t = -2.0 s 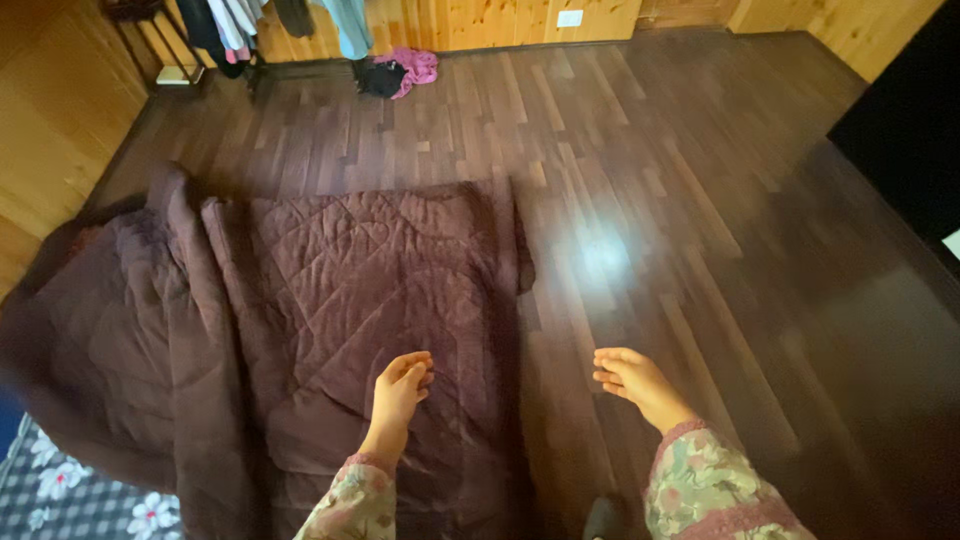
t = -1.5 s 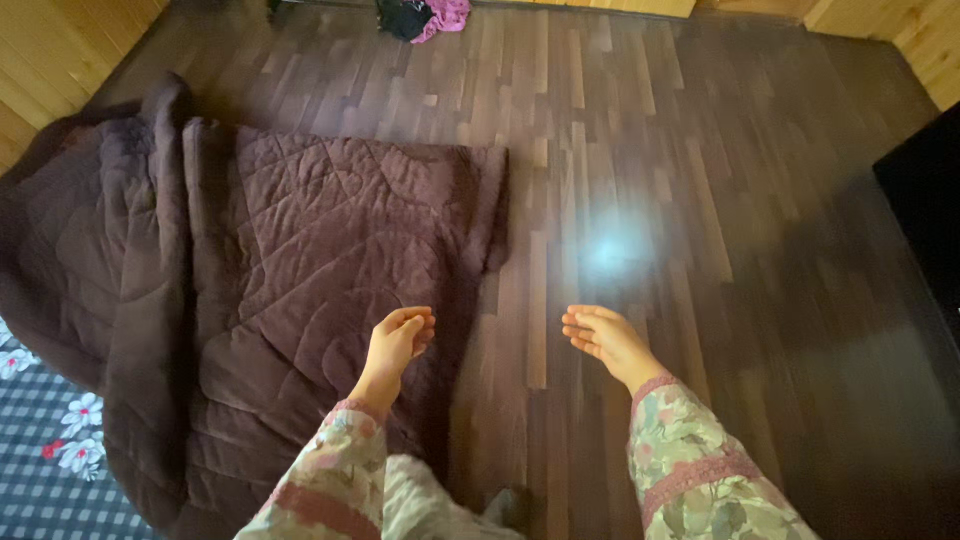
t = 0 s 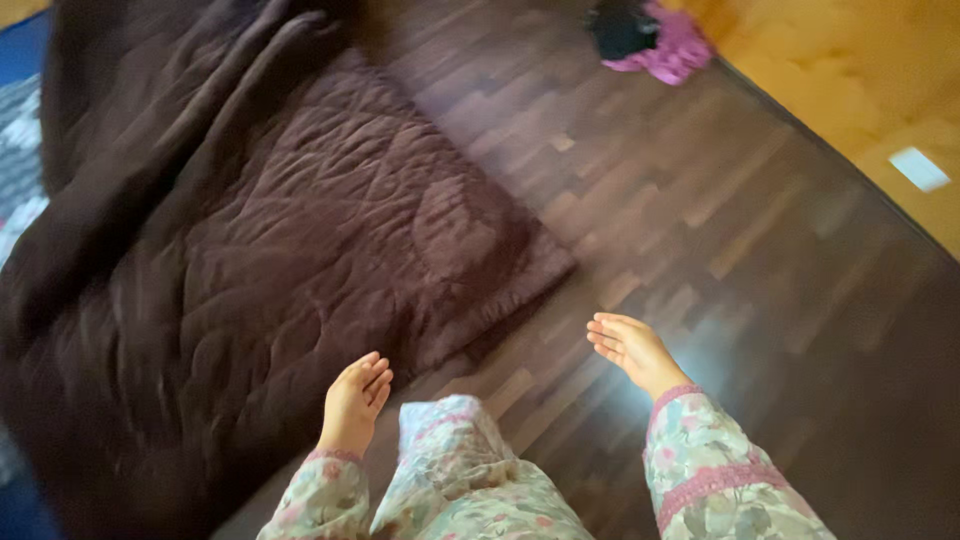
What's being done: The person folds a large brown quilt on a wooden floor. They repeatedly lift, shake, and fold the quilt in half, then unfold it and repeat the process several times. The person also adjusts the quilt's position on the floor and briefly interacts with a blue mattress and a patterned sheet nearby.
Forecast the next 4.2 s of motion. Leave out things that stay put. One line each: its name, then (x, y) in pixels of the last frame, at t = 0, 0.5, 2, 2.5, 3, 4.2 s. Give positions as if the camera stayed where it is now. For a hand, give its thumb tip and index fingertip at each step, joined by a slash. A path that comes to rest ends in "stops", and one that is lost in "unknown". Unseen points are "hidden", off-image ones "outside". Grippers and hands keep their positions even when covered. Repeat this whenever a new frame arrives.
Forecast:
large brown quilt: (225, 202) (225, 202) (327, 176) (328, 181) (322, 177) (227, 181)
left hand: (363, 367)/(374, 356) (382, 315)/(386, 317) (350, 191)/(357, 209) (350, 167)/(373, 191) (367, 207)/(376, 217) (363, 271)/(364, 267)
right hand: (609, 326)/(599, 321) (548, 217)/(543, 223) (438, 101)/(441, 102) (408, 66)/(431, 80) (417, 68)/(426, 75) (422, 169)/(417, 175)

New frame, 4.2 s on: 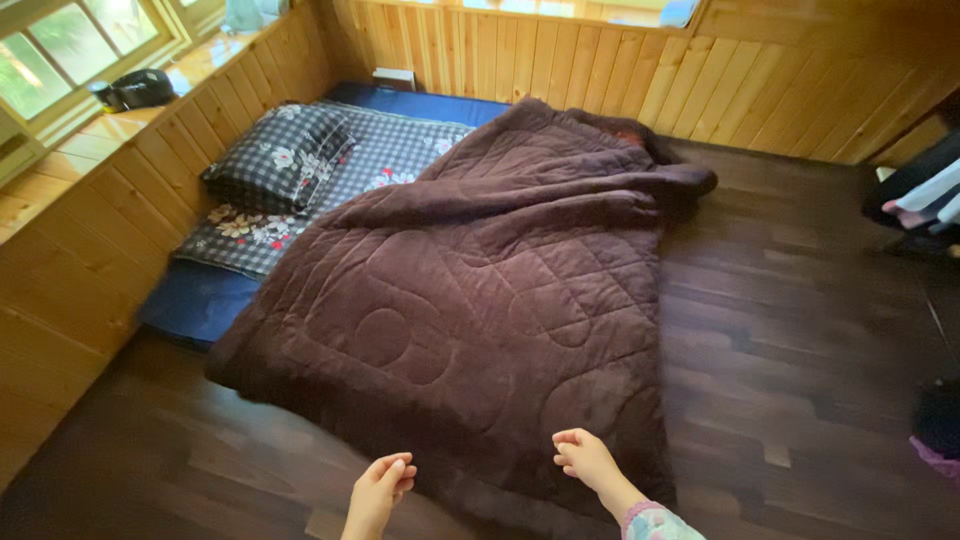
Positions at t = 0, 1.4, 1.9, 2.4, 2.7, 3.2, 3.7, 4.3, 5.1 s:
left hand: (403, 458)/(413, 453) outside (942, 453)/(941, 456) outside (933, 237)/(929, 242) (867, 154)/(864, 160) (792, 88)/(791, 92) (705, 34)/(704, 38) outside
right hand: (562, 444)/(554, 439) outside outside outside outside (957, 147)/(941, 155) (850, 80)/(839, 87) (741, 13)/(734, 20) outside

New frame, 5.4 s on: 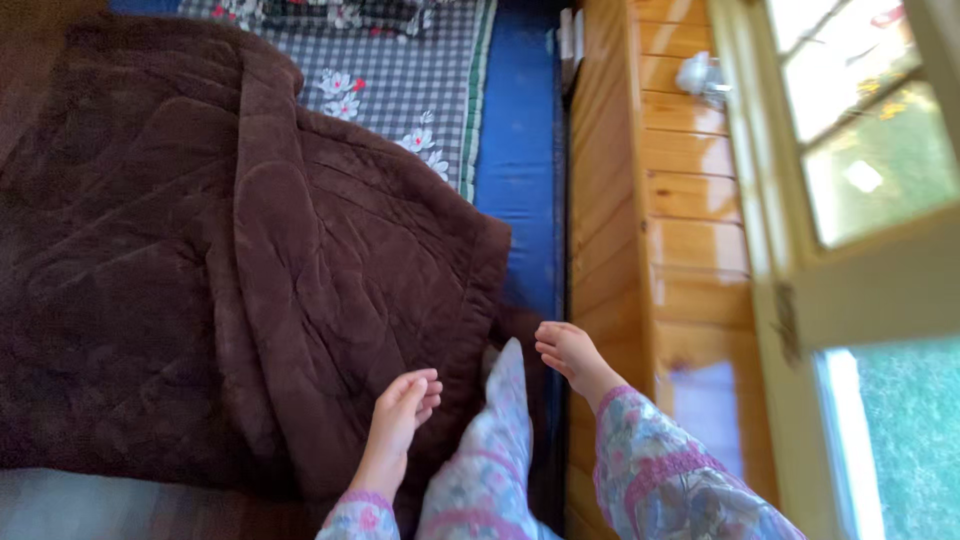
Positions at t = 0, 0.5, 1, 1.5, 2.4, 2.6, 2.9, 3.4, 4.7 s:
large brown quilt: (218, 262) (218, 262) (219, 110) (140, 62) outside outside outside (241, 11) (86, 156)
left hand: (421, 381)/(435, 376) (429, 214)/(441, 219) (424, 219)/(392, 154) (431, 124)/(402, 102) outside outside outside (509, 26)/(503, 26) (315, 166)/(314, 172)
right hand: (546, 328)/(542, 326) (528, 247)/(531, 255) (414, 202)/(422, 196) (405, 33)/(402, 46) outside outside outside outside outside

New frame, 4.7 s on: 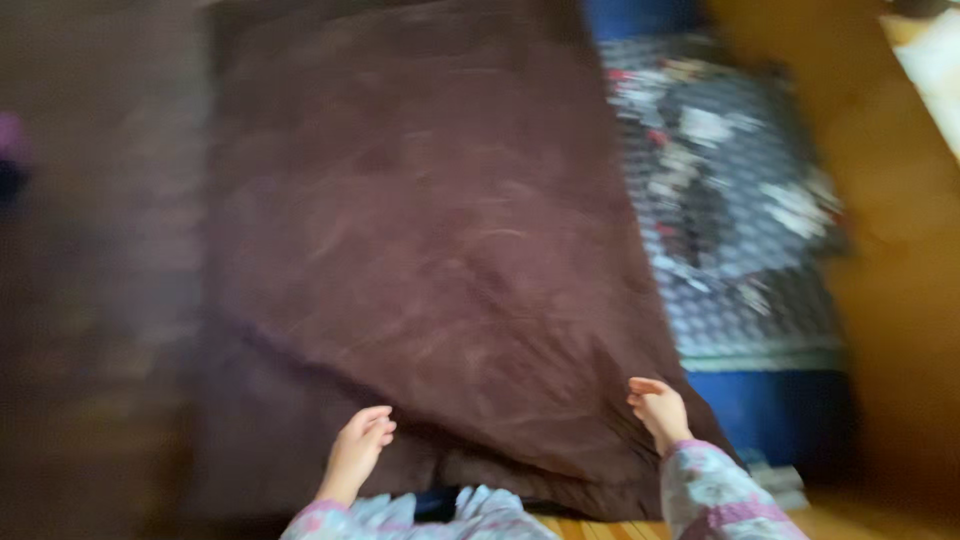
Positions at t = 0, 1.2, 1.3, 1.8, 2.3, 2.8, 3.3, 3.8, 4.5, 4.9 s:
large brown quilt: (427, 255) (427, 255) (427, 255) (427, 255) (427, 255) (427, 255) (427, 255) (427, 255) (413, 135) (415, 174)
left hand: (383, 420)/(388, 410) (52, 414)/(65, 401) (16, 398)/(32, 386) outside outside (63, 165)/(82, 170) (165, 221)/(181, 229) (261, 239)/(269, 247) (360, 211)/(364, 220) (371, 214)/(375, 223)
right hand: (635, 392)/(626, 377) (220, 269)/(224, 270) (171, 253)/(178, 256) (94, 185)/(99, 192) (117, 198)/(121, 202) (107, 249)/(112, 247) (206, 374)/(222, 373) (329, 326)/(341, 331) (395, 277)/(413, 295) (366, 330)/(377, 346)

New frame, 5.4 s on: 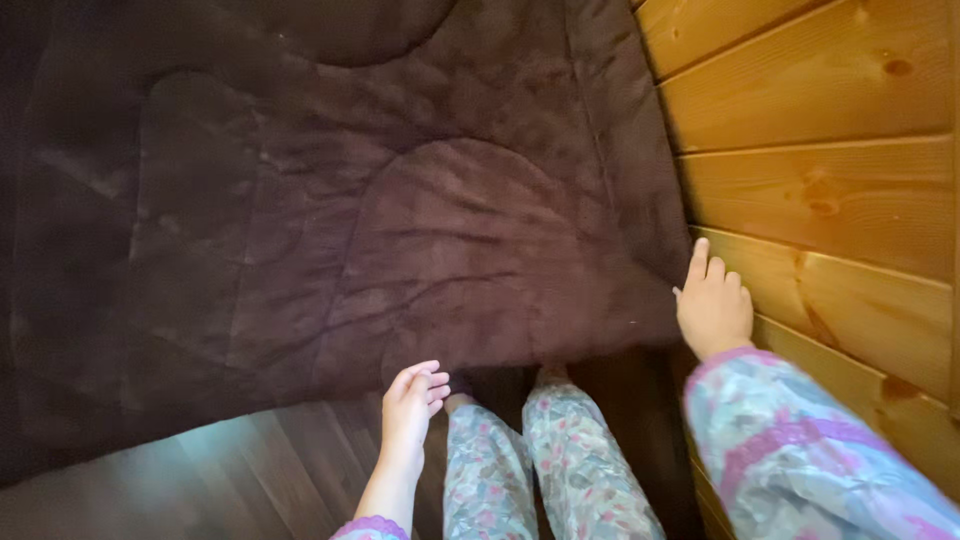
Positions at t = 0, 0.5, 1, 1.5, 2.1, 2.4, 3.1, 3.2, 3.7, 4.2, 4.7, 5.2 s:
large brown quilt: (330, 180) (278, 178) (305, 159) (240, 190) (251, 175) outside stops
left hand: (421, 376)/(434, 367) (316, 372)/(328, 366) (119, 351)/(181, 347) (154, 419)/(192, 398) (254, 427)/(248, 418) (296, 475)/(299, 456) outside outside outside outside outside outside
right hand: (683, 296)/(702, 247) (554, 301)/(549, 300) (632, 159)/(614, 165) (631, 153)/(644, 150) (675, 216)/(674, 218) (615, 292)/(609, 282) (410, 382)/(386, 374) (357, 408)/(335, 400) outside outside outside outside

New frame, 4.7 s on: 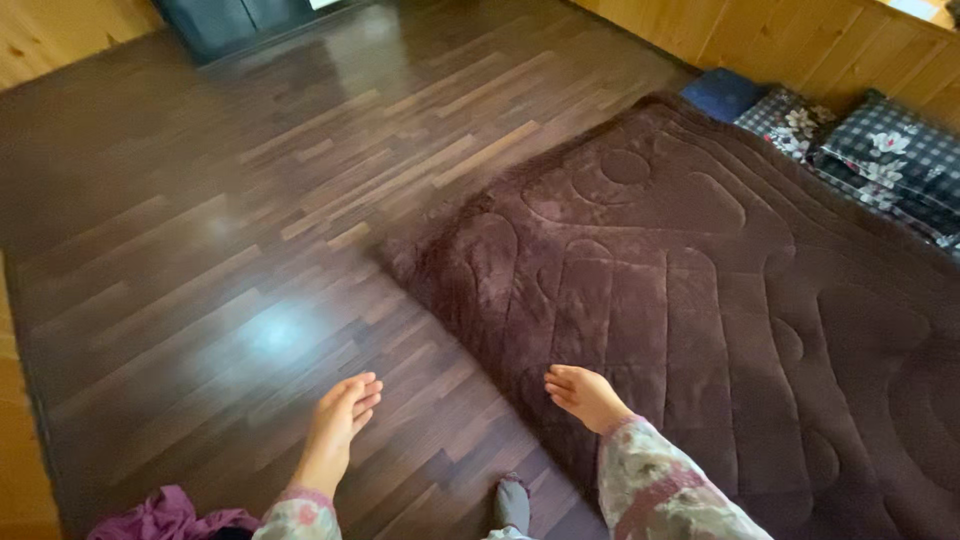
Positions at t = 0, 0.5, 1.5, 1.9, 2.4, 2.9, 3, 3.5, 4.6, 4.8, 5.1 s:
large brown quilt: (713, 300) (713, 300) (713, 300) (713, 300) (713, 300) (618, 289) (620, 288) (620, 276) (668, 209) stops
left hand: (359, 382)/(374, 378) (299, 308)/(315, 307) (407, 212)/(416, 218) (482, 223)/(488, 231) (504, 264)/(501, 277) (528, 262)/(513, 278) (530, 258)/(521, 272) (522, 238)/(517, 247) (500, 217)/(501, 215) (502, 181)/(507, 181) (461, 156)/(467, 158)
right hand: (564, 369)/(550, 369) (520, 323)/(510, 323) (537, 298)/(529, 299) (577, 324)/(569, 326) (595, 364)/(588, 367) (675, 378)/(667, 393) (679, 372)/(674, 385) (675, 357)/(670, 364) (570, 287)/(570, 286) (566, 222)/(564, 221) (545, 188)/(541, 189)

